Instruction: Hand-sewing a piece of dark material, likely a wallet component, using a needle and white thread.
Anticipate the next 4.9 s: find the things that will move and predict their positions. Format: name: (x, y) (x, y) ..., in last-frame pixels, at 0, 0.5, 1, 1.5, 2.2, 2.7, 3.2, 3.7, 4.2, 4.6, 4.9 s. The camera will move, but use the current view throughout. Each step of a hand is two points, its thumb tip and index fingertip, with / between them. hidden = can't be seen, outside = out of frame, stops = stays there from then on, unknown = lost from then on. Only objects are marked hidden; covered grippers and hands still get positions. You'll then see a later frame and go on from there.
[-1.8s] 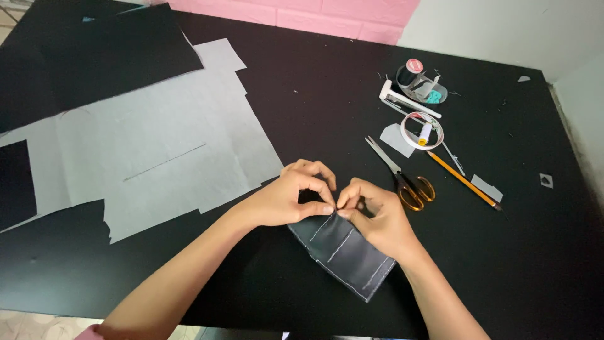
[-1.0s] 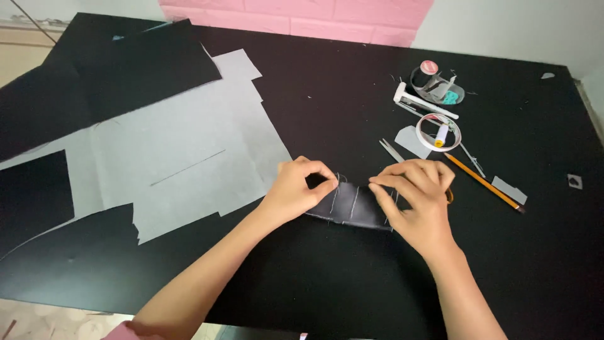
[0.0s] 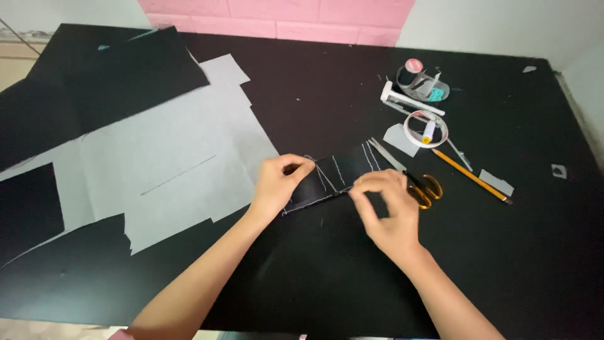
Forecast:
black wallet piece with white stitching: (328, 179) (306, 143) (356, 180) (355, 176) (353, 171) (347, 167) (343, 162) (339, 183) (343, 181) (354, 198) (356, 213)
needle with white thread: (347, 192) (399, 189) (341, 185) (340, 184) (347, 190) (342, 185) (331, 165) (350, 184) (350, 190) (387, 175) (455, 164)
left hand: (310, 164)/(314, 161) (293, 146)/(293, 143) (338, 186)/(338, 179) (337, 183)/(335, 177) (344, 190)/(346, 191) (334, 179)/(337, 181) (323, 168)/(330, 170) (335, 183)/(340, 187) (336, 185)/(343, 193) (345, 197)/(346, 204) (336, 200)/(338, 204)
right hand: (353, 191)/(353, 195) (439, 148)/(423, 146) (348, 193)/(342, 188) (348, 193)/(340, 189) (352, 193)/(342, 196) (349, 194)/(343, 210) (353, 188)/(349, 184) (356, 186)/(349, 187) (354, 192)/(351, 192) (408, 165)/(401, 175) (508, 147)/(498, 144)

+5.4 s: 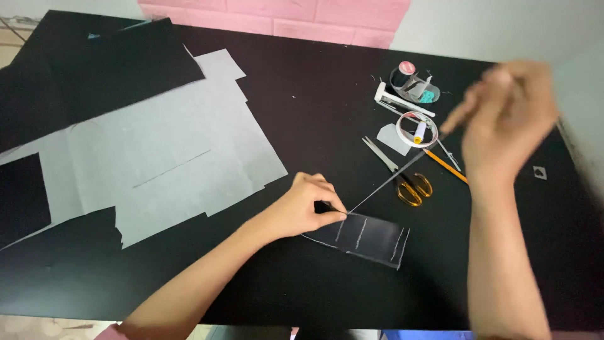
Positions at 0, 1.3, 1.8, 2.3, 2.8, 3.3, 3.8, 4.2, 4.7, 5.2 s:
black wallet piece with white stitching: (355, 234) (342, 169) (346, 170) (345, 167) (343, 164) (340, 153) (328, 165) (357, 197) (362, 234) (365, 240)
needle with white thread: (438, 140) (335, 177) (335, 178) (335, 177) (335, 183) (331, 166) (332, 169) (352, 124) (385, 71) (386, 104)
left hand: (345, 220)/(345, 221) (329, 178)/(329, 171) (334, 180)/(333, 175) (331, 180)/(333, 175) (331, 178)/(334, 181) (327, 168)/(331, 171) (324, 172)/(330, 174) (336, 187)/(339, 193) (341, 206)/(344, 218) (347, 218)/(345, 227)
right hand: (504, 71)/(492, 80) (341, 179)/(339, 174) (338, 181)/(337, 179) (339, 182)/(336, 177) (342, 181)/(337, 188) (347, 175)/(347, 169) (335, 166)/(334, 178) (360, 108)/(352, 114) (394, 54)/(386, 60) (392, 43)/(386, 53)

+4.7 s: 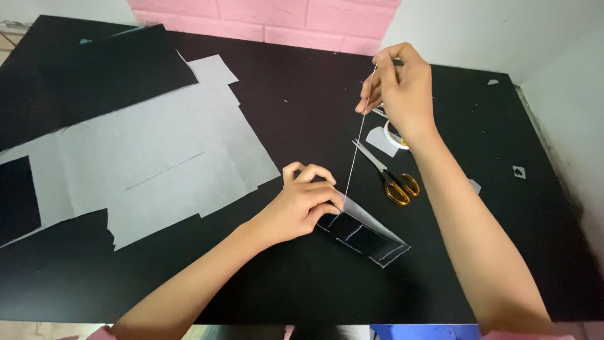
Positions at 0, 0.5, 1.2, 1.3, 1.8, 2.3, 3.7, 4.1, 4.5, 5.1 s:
black wallet piece with white stitching: (355, 229) (358, 234) (323, 144) (326, 145) (335, 154) (339, 149) (327, 167) (340, 183) (345, 185) (325, 157)
needle with white thread: (374, 74) (375, 105) (310, 183) (320, 165) (318, 167) (318, 165) (320, 160) (353, 114) (377, 51) (375, 175)
left hand: (334, 203)/(337, 213) (341, 214)/(339, 223) (298, 149)/(295, 141) (303, 152)/(299, 144) (315, 166)/(312, 158) (316, 165)/(314, 159) (314, 170)/(323, 171) (322, 181)/(328, 183) (324, 181)/(329, 190) (303, 159)/(306, 156)
right hand: (382, 58)/(374, 64) (379, 48)/(375, 57) (325, 182)/(312, 186) (338, 167)/(322, 164) (324, 173)/(320, 171) (325, 173)/(320, 169) (326, 164)/(321, 169) (366, 88)/(359, 94) (390, 22)/(384, 31) (391, 110)/(383, 130)

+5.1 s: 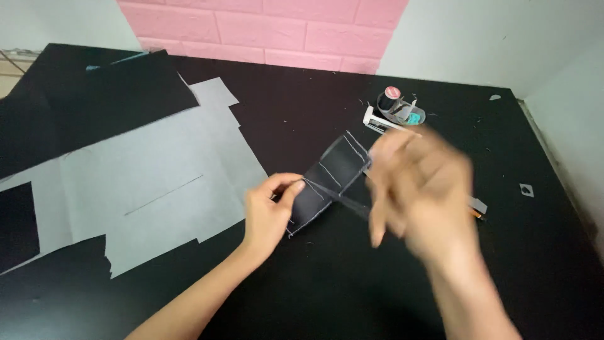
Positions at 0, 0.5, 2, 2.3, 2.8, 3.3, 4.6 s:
black wallet piece with white stitching: (323, 181) (338, 176) (339, 181) (330, 180) (326, 196) (340, 215) (337, 193)
needle with white thread: (370, 210) (320, 191) (327, 201) (323, 197) (323, 192) (348, 158) (293, 239)
left hand: (300, 184)/(304, 180) (316, 193)/(318, 184) (320, 205)/(327, 206) (314, 196)/(317, 197) (314, 199)/(322, 200) (320, 205)/(324, 209) (313, 198)/(318, 198)
right hand: (384, 144)/(377, 163) (325, 195)/(321, 190) (331, 201)/(326, 210) (326, 202)/(322, 216) (339, 181)/(337, 188) (358, 140)/(353, 154) (293, 248)/(285, 255)

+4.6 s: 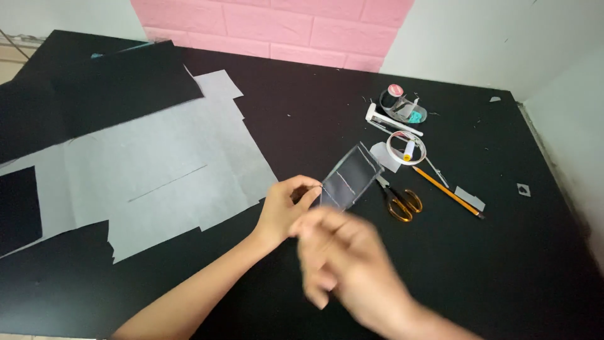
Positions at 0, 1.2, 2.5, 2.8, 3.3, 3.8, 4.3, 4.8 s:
black wallet piece with white stitching: (342, 185) (313, 230) (321, 235) (321, 235) (303, 239) (319, 234) (328, 232) (329, 233)
needle with white thread: (302, 223) (317, 198) (321, 204) (320, 204) (315, 206) (319, 204) (322, 200) (324, 201)
left hand: (318, 189)/(322, 190) (316, 190)/(313, 190) (317, 198)/(310, 202) (319, 202)/(311, 203) (296, 215)/(297, 211) (311, 202)/(304, 204) (314, 200)/(313, 203) (314, 200)/(317, 201)
right hand: (302, 231)/(293, 238) (326, 204)/(317, 206) (327, 206)/(318, 208) (324, 206)/(319, 206) (322, 207)/(320, 214) (329, 206)/(319, 210) (331, 202)/(321, 203) (332, 203)/(321, 205)

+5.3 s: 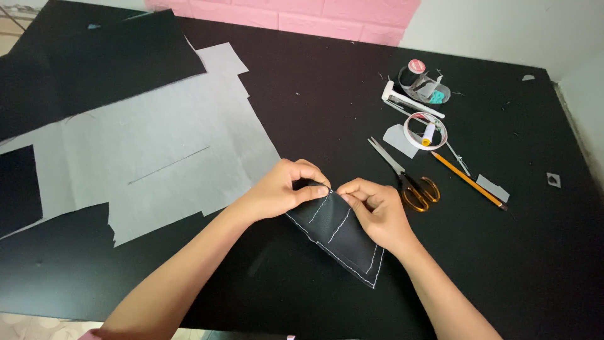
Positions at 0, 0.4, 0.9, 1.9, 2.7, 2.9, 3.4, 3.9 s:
black wallet piece with white stitching: (340, 229) (339, 231) (339, 237) (353, 243) (363, 248) (356, 218) (329, 204) (335, 168)
needle with white thread: (335, 192) (335, 193) (335, 197) (341, 201) (344, 211) (341, 192) (336, 183) (413, 202)
left hand: (326, 191)/(330, 191) (327, 194)/(332, 193) (328, 200)/(332, 197) (332, 208)/(337, 202) (344, 214)/(341, 205) (336, 197)/(336, 190) (337, 184)/(335, 176) (320, 168)/(318, 165)
right hand: (343, 193)/(331, 197) (341, 194)/(332, 200) (340, 198)/(331, 204) (344, 196)/(344, 201) (342, 206)/(350, 215) (406, 150)/(388, 156) (343, 182)/(340, 182) (475, 182)/(463, 186)

